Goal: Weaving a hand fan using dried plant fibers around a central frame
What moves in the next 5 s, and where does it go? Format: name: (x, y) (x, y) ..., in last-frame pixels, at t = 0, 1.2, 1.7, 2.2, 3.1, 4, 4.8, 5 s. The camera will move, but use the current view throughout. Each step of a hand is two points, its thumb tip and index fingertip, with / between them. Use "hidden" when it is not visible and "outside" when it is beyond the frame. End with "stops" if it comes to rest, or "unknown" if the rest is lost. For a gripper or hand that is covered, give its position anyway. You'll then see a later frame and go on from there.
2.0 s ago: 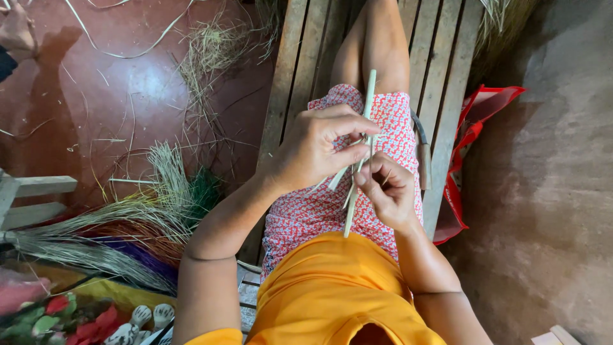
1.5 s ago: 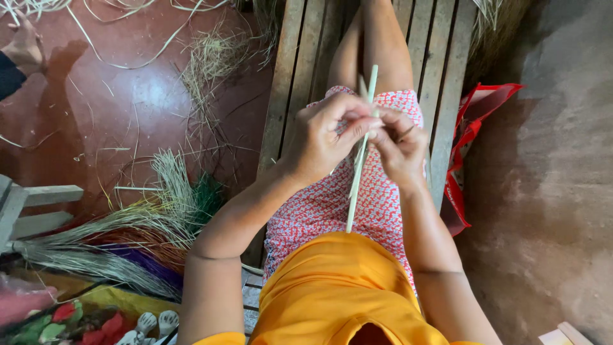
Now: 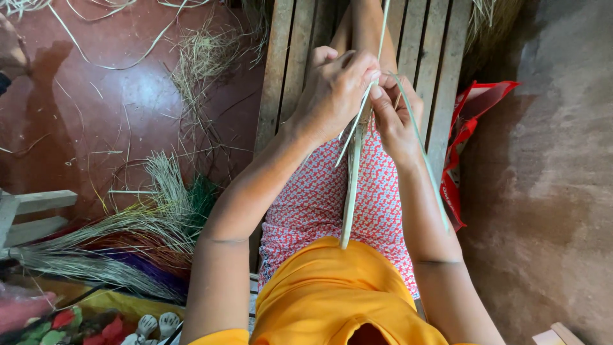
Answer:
woven straw hand fan: (353, 168) (360, 169) (390, 168) (390, 168) (334, 165) (337, 165) stops
left hand: (374, 72)/(374, 76) (393, 176)/(388, 177) (378, 184)/(377, 184) (353, 151)/(347, 150) (333, 82)/(339, 78) (340, 78)/(345, 81) stops
right hand: (374, 89)/(371, 80) (411, 174)/(405, 172) (437, 218)/(437, 214) (453, 227)/(458, 229) (364, 123)/(362, 135) (351, 118)/(351, 130) (353, 109)/(354, 120) (355, 107)/(355, 118)

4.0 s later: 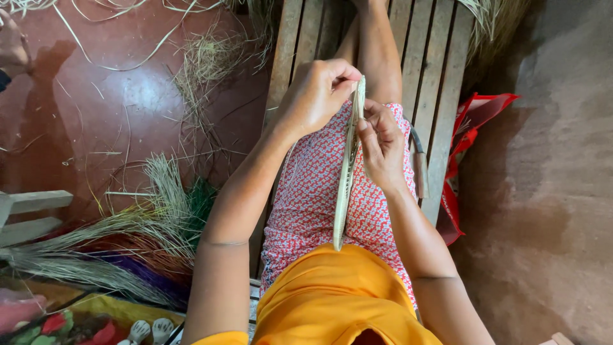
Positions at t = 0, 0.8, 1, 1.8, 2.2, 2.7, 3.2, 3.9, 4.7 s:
left hand: (353, 82)/(358, 85) (352, 83)/(360, 85) (352, 84)/(360, 84) (363, 110)/(360, 114) (373, 99)/(364, 102) (364, 66)/(357, 66) (361, 65)/(353, 68) (360, 65)/(354, 65) (358, 75)/(350, 81)
right hand: (363, 121)/(362, 133) (365, 113)/(365, 124) (367, 111)/(365, 122) (363, 108)/(365, 122) (362, 109)/(366, 125) (366, 110)/(367, 124) (365, 110)/(367, 125) (366, 114)/(368, 128) (394, 119)/(389, 126)

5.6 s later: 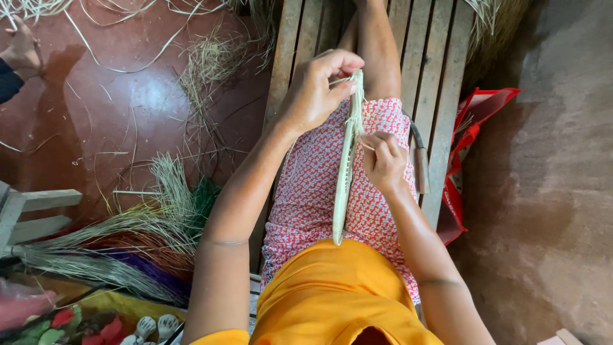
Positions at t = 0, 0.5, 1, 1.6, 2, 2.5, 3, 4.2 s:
woven straw hand fan: (346, 165) (348, 166) (348, 165) (348, 165) (347, 164) (348, 164) (363, 158) (436, 100)
left hand: (351, 84)/(362, 65) (359, 76)/(362, 76) (361, 70)/(361, 79) (361, 73)/(361, 78) (360, 73)/(360, 79) (360, 71)/(358, 78) (354, 66)/(360, 48) outside
right hand: (369, 140)/(363, 137) (399, 138)/(383, 123) (362, 116)/(371, 130) (362, 116)/(369, 130) (362, 116)/(370, 131) (364, 107)/(366, 114) (376, 111)/(391, 94) (473, 51)/(479, 49)

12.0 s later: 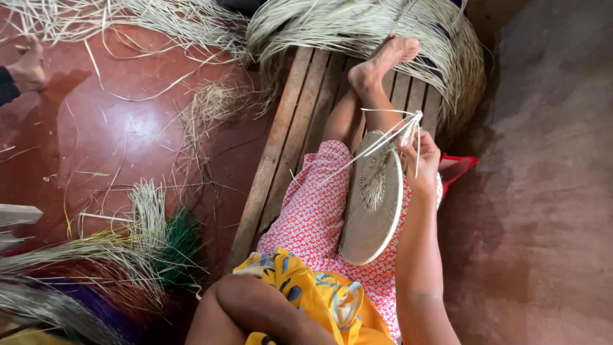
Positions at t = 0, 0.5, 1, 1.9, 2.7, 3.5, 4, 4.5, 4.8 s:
woven straw hand fan: (374, 192) (375, 192) (374, 192) (362, 207) (365, 205) (368, 208) (368, 205) (369, 205) (371, 200)
yellow cloth with blue floral print: hidden (295, 259) (196, 289) hidden hidden hidden hidden hidden hidden
right hand: (402, 139)/(410, 135) (402, 139)/(412, 137) (404, 139)/(412, 137) (384, 168)/(389, 169) (386, 169)/(389, 171) (387, 168)/(389, 172) (389, 170)/(393, 175) (393, 166)/(395, 171) (395, 155)/(397, 159)

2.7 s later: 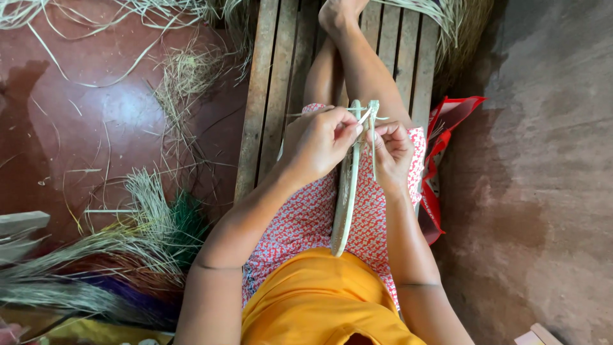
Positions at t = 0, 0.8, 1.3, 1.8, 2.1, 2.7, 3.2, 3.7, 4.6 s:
woven straw hand fan: (349, 177) (350, 182) (350, 180) (352, 178) (353, 172) (358, 169) (359, 169) (358, 168) (356, 174)
left hand: (357, 127)/(353, 129) (360, 122)/(375, 118) (372, 93)/(367, 96) (370, 93)/(384, 68) (381, 78)/(380, 86) (398, 66)/(385, 74) (401, 66)/(392, 76) (403, 67)/(391, 74) (397, 125)/(380, 126)
right hand: (370, 130)/(373, 132) (370, 130)/(374, 133) (372, 133)/(378, 137) (375, 128)/(380, 133) (378, 114)/(381, 117) (387, 108)/(394, 116) (390, 110)/(396, 119) (392, 118)/(396, 126) (384, 117)/(391, 122)

